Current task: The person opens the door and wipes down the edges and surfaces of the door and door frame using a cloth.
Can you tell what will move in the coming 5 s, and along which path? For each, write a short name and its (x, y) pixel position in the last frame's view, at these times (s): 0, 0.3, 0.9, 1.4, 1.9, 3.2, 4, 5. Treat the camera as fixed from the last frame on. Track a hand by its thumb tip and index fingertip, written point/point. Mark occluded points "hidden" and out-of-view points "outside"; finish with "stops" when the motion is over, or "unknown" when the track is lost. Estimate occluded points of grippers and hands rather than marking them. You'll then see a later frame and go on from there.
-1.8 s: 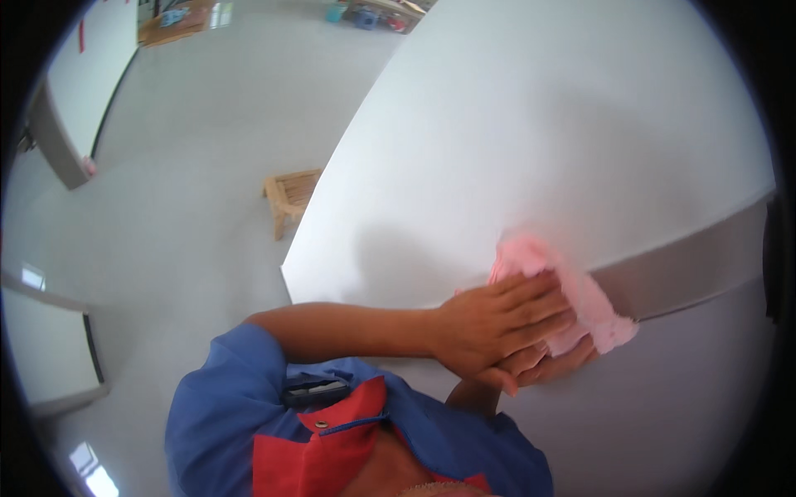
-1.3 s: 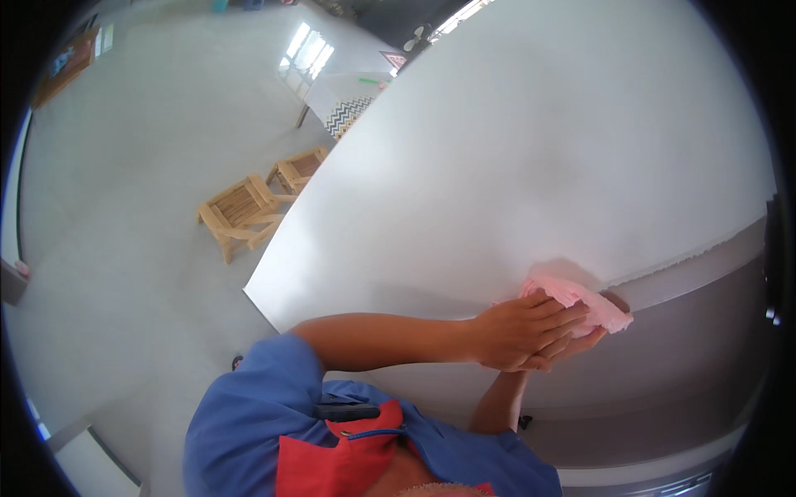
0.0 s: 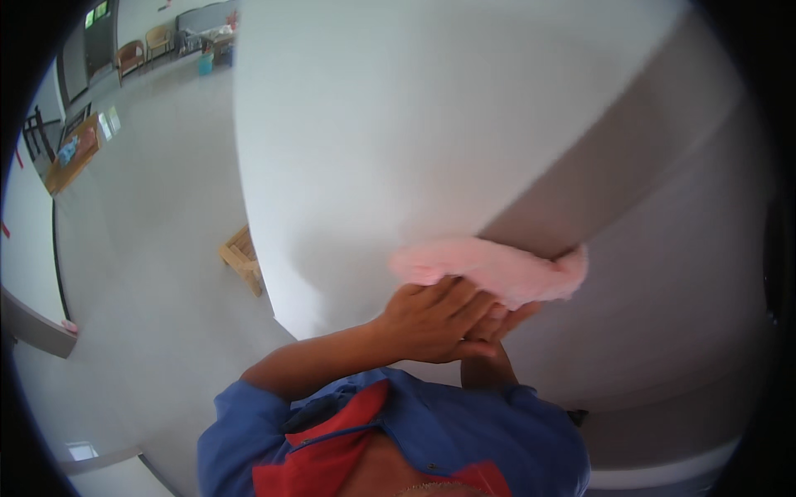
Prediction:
pink cloth: (498, 271) (489, 255) (493, 228) (517, 193) (515, 179) (420, 189) (420, 47) (381, 195)
left hand: (490, 345)/(490, 287) (484, 295)/(490, 265) (505, 311)/(509, 256) (528, 268)/(560, 207) (552, 292)/(555, 224) (437, 231)/(418, 191) (424, 56)/(417, 42) (364, 198)/(373, 178)

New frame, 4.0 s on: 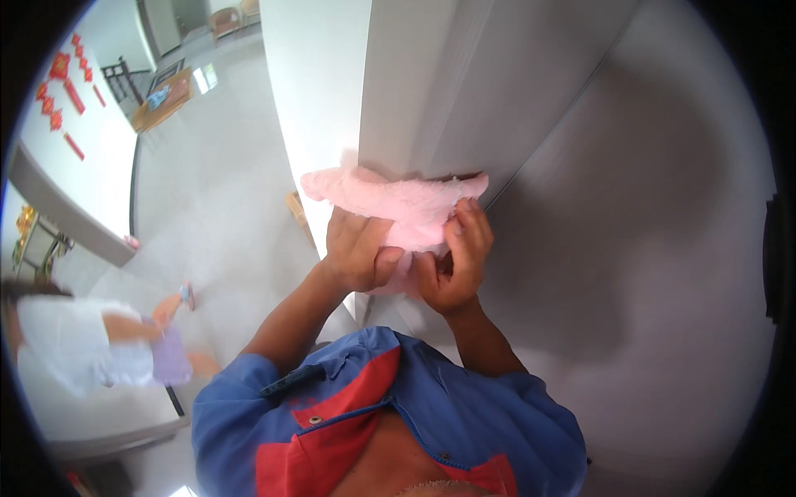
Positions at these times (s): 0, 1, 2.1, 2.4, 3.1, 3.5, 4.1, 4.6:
pink cloth: (400, 209) (292, 409) (363, 485) (364, 421) (277, 379) (201, 379) (167, 389) (254, 438)
left hand: (395, 242)/(388, 205) (287, 393)/(288, 392) (341, 483)/outside (350, 439)/(362, 442) (273, 388)/(272, 365) (195, 378)/(190, 355) (164, 387)/(161, 375) (243, 425)/(251, 418)
right hand: (428, 242)/(445, 217) (289, 427)/(298, 420) (365, 476)/outside (365, 445)/(378, 459) (282, 394)/(276, 379) (202, 389)/(200, 364) (166, 395)/(173, 388) (260, 441)/(270, 442)

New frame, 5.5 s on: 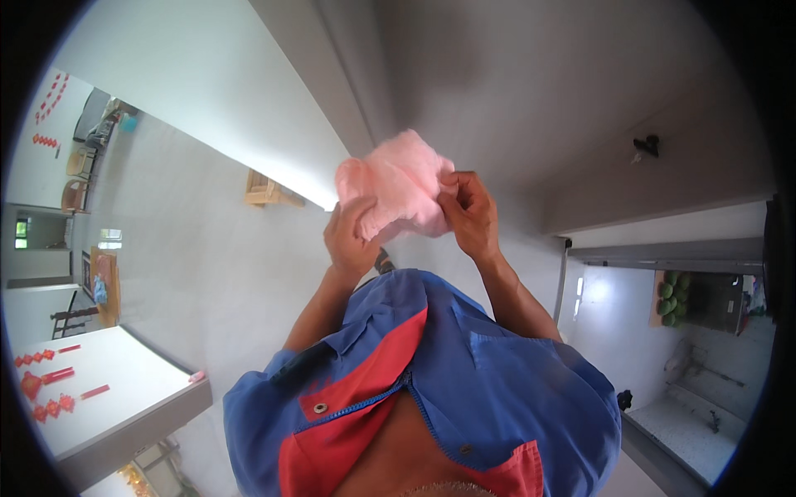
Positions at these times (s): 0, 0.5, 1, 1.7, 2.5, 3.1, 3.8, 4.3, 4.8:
pink cloth: (398, 184) (339, 82) (364, 64) (357, 46) (339, 30) (362, 114) outside (366, 136) (370, 144)
left hand: (377, 210)/(372, 193) (335, 121)/(327, 104) (377, 98)/(358, 82) (344, 79)/(330, 68) (351, 68)/(330, 69) (362, 134)/(333, 123) outside (372, 137)/(344, 124) (367, 163)/(354, 141)
right hand: (443, 191)/(445, 178) (346, 76)/(368, 27) (372, 31)/outside (382, 41)/(376, 2) (365, 29)/outside (391, 118)/(398, 95) outside (377, 141)/(381, 107) (394, 148)/(392, 124)

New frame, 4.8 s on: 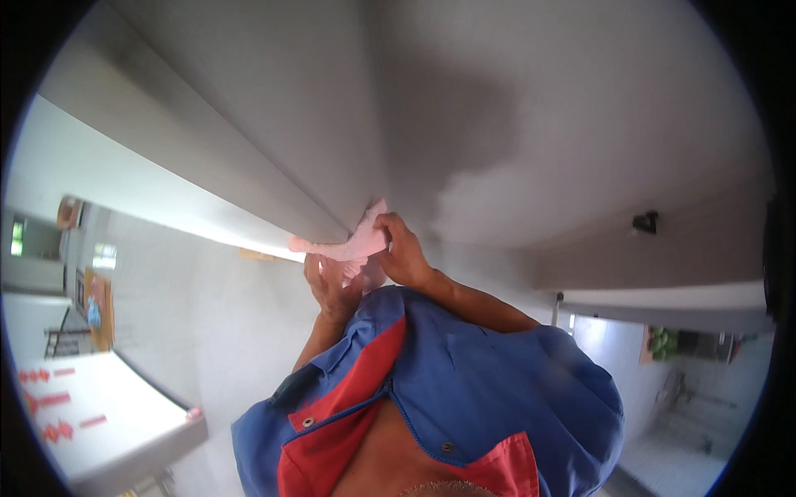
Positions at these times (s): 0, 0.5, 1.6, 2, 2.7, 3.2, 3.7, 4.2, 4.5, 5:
pink cloth: (353, 245) (389, 274) (468, 410) (440, 441) outside outside outside outside stops
left hand: (351, 262)/(337, 248) (372, 285)/(372, 270) (467, 407)/(482, 401) (442, 411)/(458, 406) outside outside outside outside outside outside
right hand: (379, 246)/(376, 222) (406, 286)/(413, 270) (478, 425)/(475, 400) (437, 468)/(454, 458) outside outside outside outside outside outside

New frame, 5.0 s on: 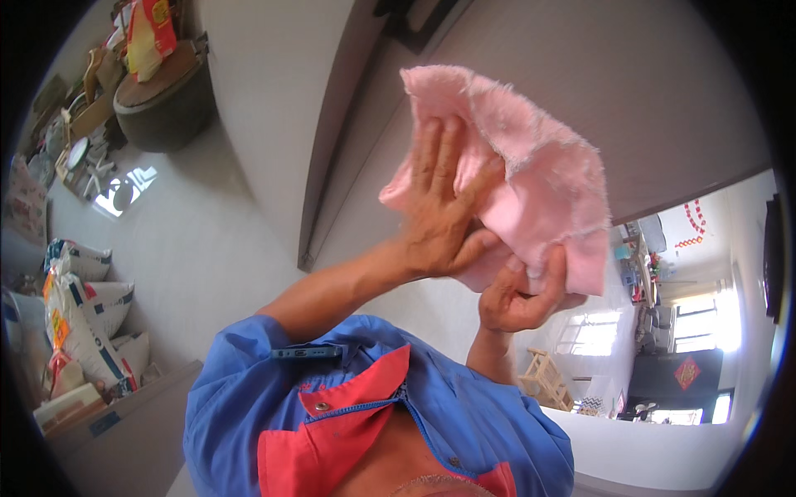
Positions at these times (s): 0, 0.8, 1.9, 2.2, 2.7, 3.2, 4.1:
pink cloth: (516, 174) (483, 177) (486, 214) (465, 216) (417, 122) (465, 187) (417, 112)
left hand: (501, 231)/(498, 154) (468, 218)/(481, 177) (484, 274)/(477, 194) (468, 253)/(450, 184) (369, 142)/(364, 87) (445, 200)/(435, 143) (409, 133)/(370, 39)
right hand: (522, 256)/(560, 243) (537, 239)/(566, 230) (516, 263)/(551, 243) (499, 285)/(512, 268) (372, 252)/(450, 161) (447, 292)/(508, 252) (370, 261)/(448, 154)

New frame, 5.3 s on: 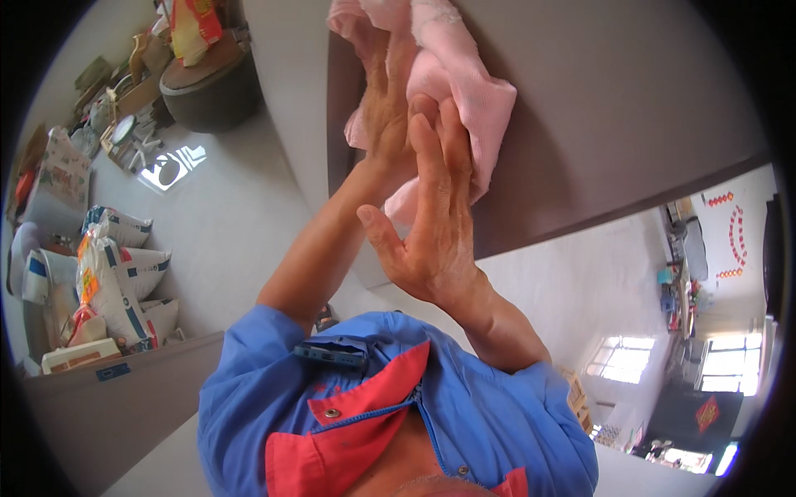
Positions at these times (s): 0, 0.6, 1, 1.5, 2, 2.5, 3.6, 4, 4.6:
pink cloth: (438, 75) (613, 112) (519, 147) (449, 48) hidden outside hidden (695, 109) (463, 203)
left hand: (460, 120)/(435, 36) (628, 216)/(659, 112) (528, 209)/(526, 115) (492, 78)/(441, 1) unknown
right hand: (367, 200)/(422, 113) (611, 269)/(682, 209) (490, 255)/(527, 214) (389, 177)/(439, 90) (657, 165)/(739, 121) (471, 94)/outside unknown

